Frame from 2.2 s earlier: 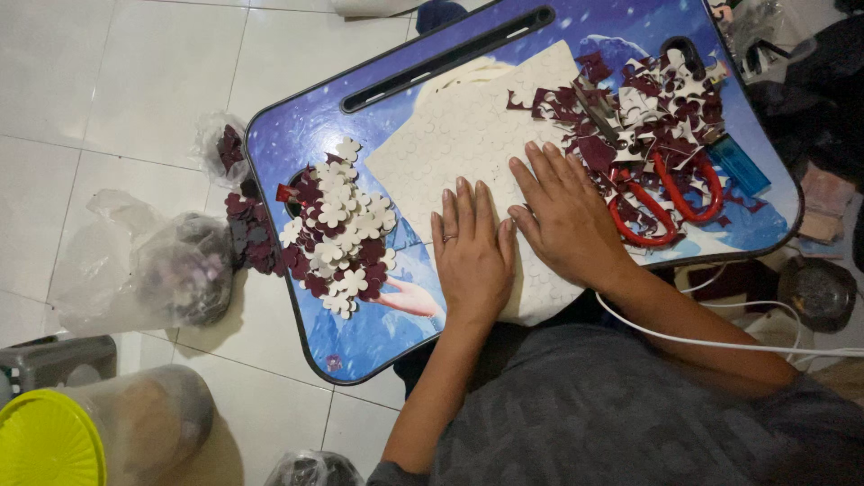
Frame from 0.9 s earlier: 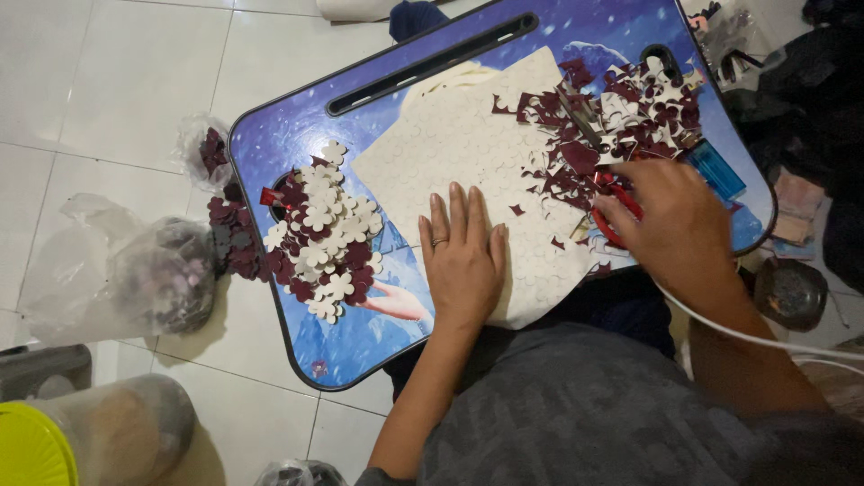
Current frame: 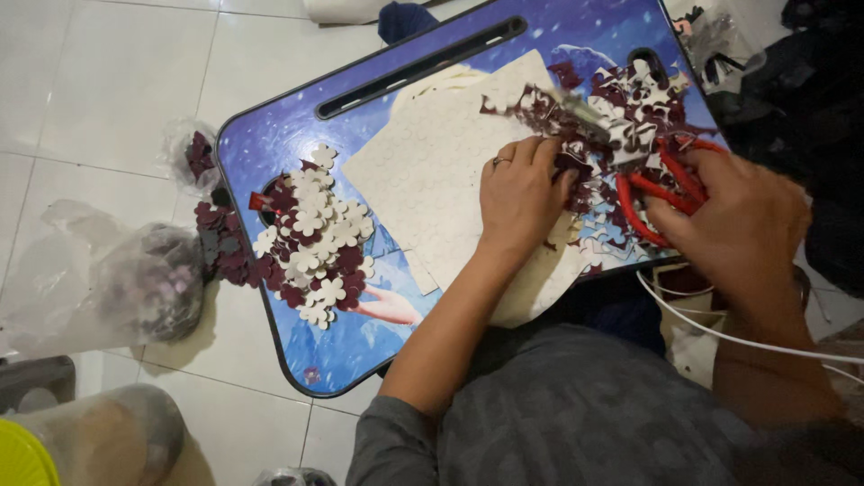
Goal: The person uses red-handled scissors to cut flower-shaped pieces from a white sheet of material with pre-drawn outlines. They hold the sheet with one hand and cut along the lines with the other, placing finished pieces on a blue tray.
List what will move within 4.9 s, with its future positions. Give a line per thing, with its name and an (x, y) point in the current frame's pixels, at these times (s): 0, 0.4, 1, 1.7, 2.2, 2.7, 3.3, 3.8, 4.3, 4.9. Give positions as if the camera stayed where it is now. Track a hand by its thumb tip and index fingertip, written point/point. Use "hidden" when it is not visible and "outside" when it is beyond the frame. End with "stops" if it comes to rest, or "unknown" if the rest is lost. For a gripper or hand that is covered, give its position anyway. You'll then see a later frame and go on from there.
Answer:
red-handled scissors: (632, 159) (617, 171) (627, 171) (632, 183) (579, 262) (576, 265) stops
small white flower-outlined piece: hidden (526, 167) (499, 198) (553, 236) (537, 226) (539, 232) (538, 234) (534, 235) (527, 237) (521, 228)
left hand: (570, 176)/(556, 144) (524, 178)/(526, 158) (491, 212)/(490, 196) (553, 252)/(547, 225) (525, 236)/(523, 213) (533, 233)/(532, 220) (538, 233)/(533, 218) (538, 236)/(532, 218) (534, 237)/(525, 215) (535, 236)/(504, 190)
right hand: (656, 208)/(688, 167) (679, 200)/(585, 219) (625, 215)/(586, 217) (575, 256)/(595, 229) (594, 323)/(550, 271) (592, 324)/(541, 273) (593, 321)/(545, 278) (598, 318)/(556, 292) (599, 318)/(563, 306) (590, 316)/(568, 304)

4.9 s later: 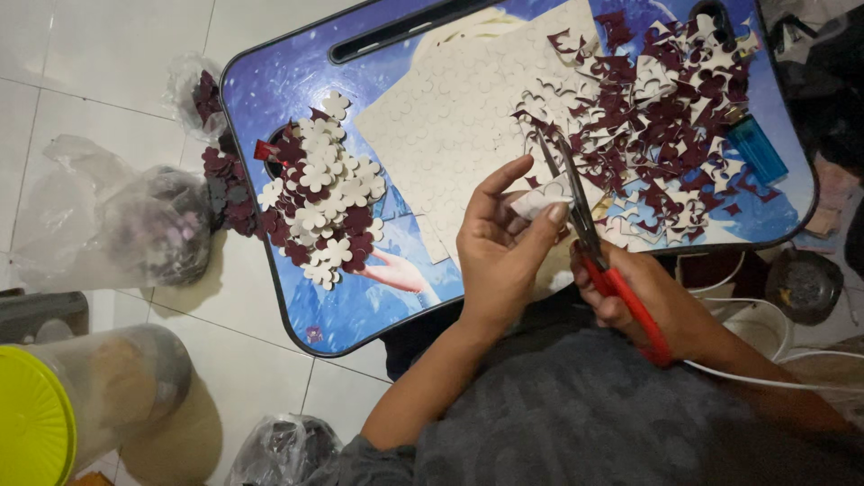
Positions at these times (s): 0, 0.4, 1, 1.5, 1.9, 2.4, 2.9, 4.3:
small white flower-outlined piece: (543, 203) (553, 210) (548, 210) (543, 201) (547, 208) (543, 209) (540, 212) (567, 223)
left hand: (558, 212)/(529, 159) (568, 222)/(537, 169) (562, 226)/(520, 151) (548, 217)/(495, 145) (552, 222)/(511, 151) (547, 223)/(499, 147) (544, 226)/(494, 147) (570, 232)/(552, 209)
right hand: (607, 303)/(582, 286) (619, 308)/(562, 260) (622, 313)/(579, 287) (620, 317)/(581, 287) (616, 316)/(566, 278) (618, 318)/(579, 290) (613, 316)/(586, 296) (631, 309)/(583, 290)

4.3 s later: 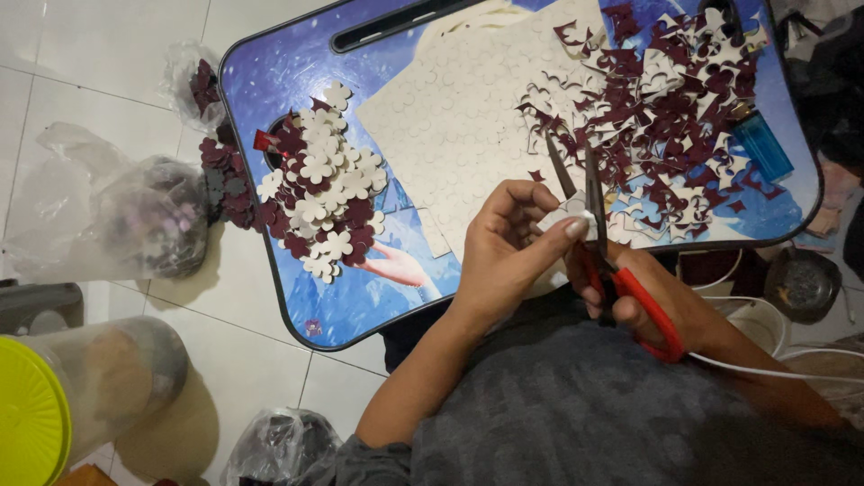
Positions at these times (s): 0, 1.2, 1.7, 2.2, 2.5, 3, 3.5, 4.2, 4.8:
small white flower-outlined piece: (570, 219) (579, 234) (566, 228) (554, 213) (550, 210) (556, 203) (566, 211) (557, 201) (563, 197)
left hand: (573, 227)/(555, 204) (585, 238)/(569, 211) (571, 237)/(554, 201) (561, 221)/(542, 183) (557, 214)/(536, 177) (561, 209)/(526, 157) (571, 223)/(538, 157) (556, 212)/(514, 145) (566, 214)/(525, 154)
right hand: (634, 305)/(584, 286) (637, 313)/(575, 262) (646, 309)/(595, 289) (646, 299)/(587, 284) (643, 298)/(595, 292) (628, 296)/(580, 277) (649, 306)/(581, 274) (645, 302)/(591, 288) (635, 303)/(571, 266)

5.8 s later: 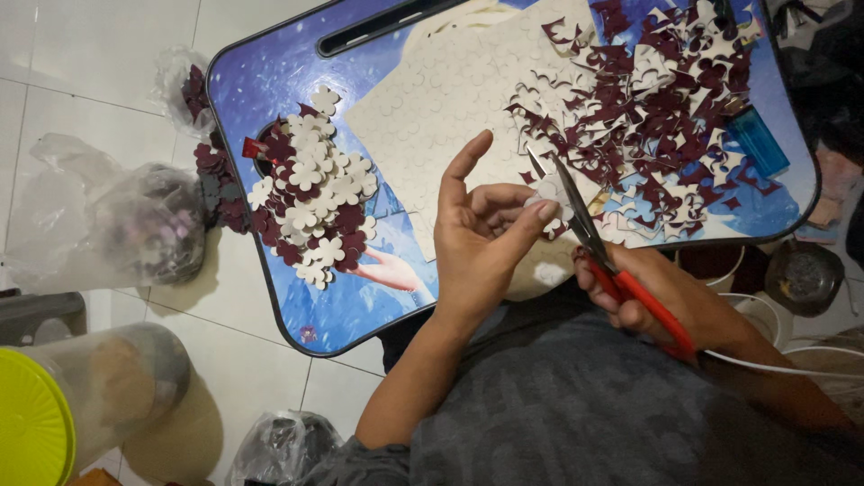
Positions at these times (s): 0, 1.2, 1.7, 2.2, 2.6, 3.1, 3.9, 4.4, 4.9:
red-handled scissors: (594, 248) (592, 253) (597, 251) (607, 250) (608, 246) (612, 245) (606, 251) stops
small white flower-outlined piece: (548, 197) (546, 212) (564, 209) (581, 211) (582, 211) (586, 212) (571, 218) (560, 211) (549, 215)
left hand: (547, 208)/(485, 136) (540, 212)/(482, 135) (557, 221)/(527, 168) (579, 223)/(569, 211) (584, 223)/(571, 220) (583, 220)/(580, 206) (564, 228)/(555, 193) (550, 222)/(535, 185) (529, 199)/(510, 161)
right hand: (631, 302)/(576, 281) (631, 316)/(592, 291) (640, 306)/(567, 262) (649, 306)/(595, 285) (637, 304)/(594, 279) (642, 304)/(584, 275) (650, 305)/(591, 285) (652, 312)/(592, 292) (643, 308)/(592, 292)

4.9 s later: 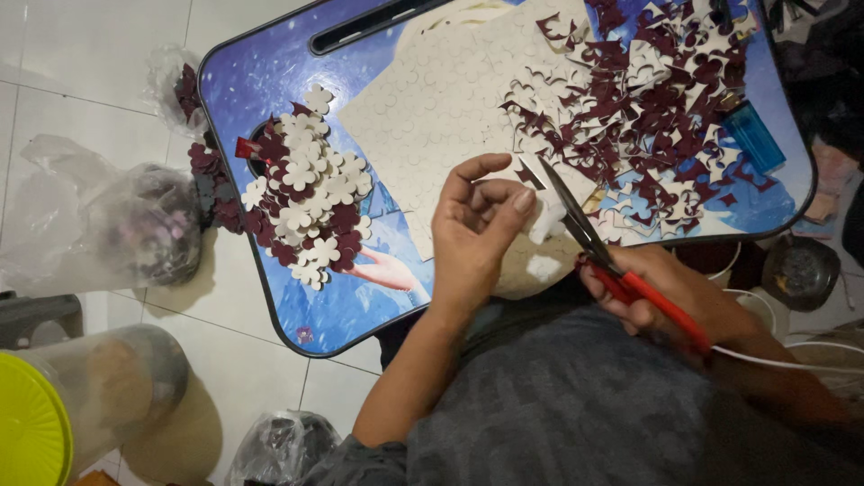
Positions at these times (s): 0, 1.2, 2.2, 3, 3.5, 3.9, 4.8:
small white flower-outlined piece: (545, 213) (554, 207) (559, 208) (551, 202) (543, 204) (550, 206) (583, 208)
left hand: (526, 197)/(506, 159) (561, 225)/(515, 152) (565, 224)/(518, 151) (545, 217)/(492, 140) (536, 213)/(479, 136) (545, 216)/(504, 151) (575, 226)/(574, 223)
right hand: (640, 306)/(590, 290) (640, 302)/(578, 273) (633, 306)/(566, 261) (636, 306)/(579, 280) (638, 314)/(595, 295) (629, 310)/(584, 291) (654, 305)/(602, 286)

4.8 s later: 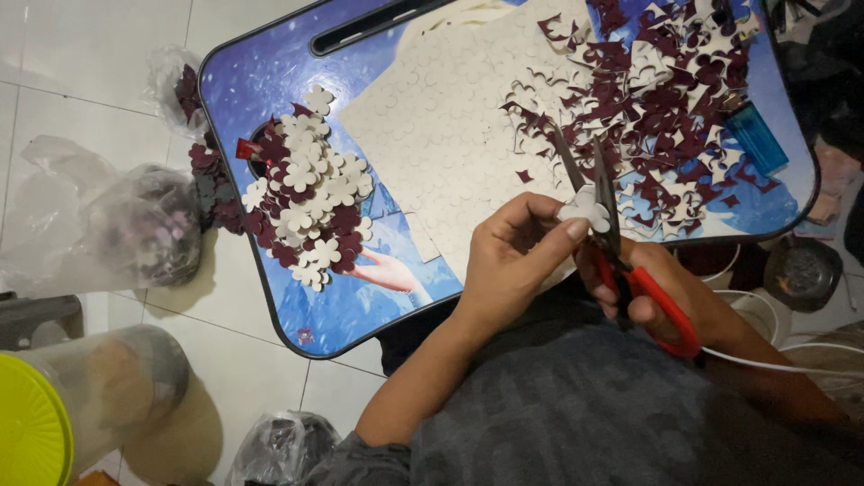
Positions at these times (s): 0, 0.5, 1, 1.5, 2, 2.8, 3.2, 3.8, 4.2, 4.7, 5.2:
red-handled scissors: (610, 243) (608, 243) (609, 248) (606, 250) (604, 247) (598, 251) stops
small white flower-outlined piece: (585, 209) (582, 207) (582, 217) (574, 221) (560, 219) (544, 215) (548, 208) (555, 216) (547, 210) (537, 209) (555, 216)
left hand: (577, 228)/(575, 224) (582, 226)/(575, 208) (592, 232)/(577, 198) (581, 237)/(572, 202) (562, 234)/(545, 190) (537, 213)/(503, 160) (561, 223)/(518, 157) (564, 237)/(521, 157) (550, 227)/(500, 152) (529, 205)/(472, 142) (547, 216)/(497, 148)
right hand: (656, 307)/(603, 287) (647, 303)/(591, 276) (653, 307)/(562, 252) (654, 306)/(568, 266) (656, 307)/(596, 293) (646, 304)/(590, 293) (637, 312)/(575, 278) (645, 306)/(581, 280) (640, 311)/(588, 288) (637, 314)/(595, 295) (635, 310)/(570, 270)

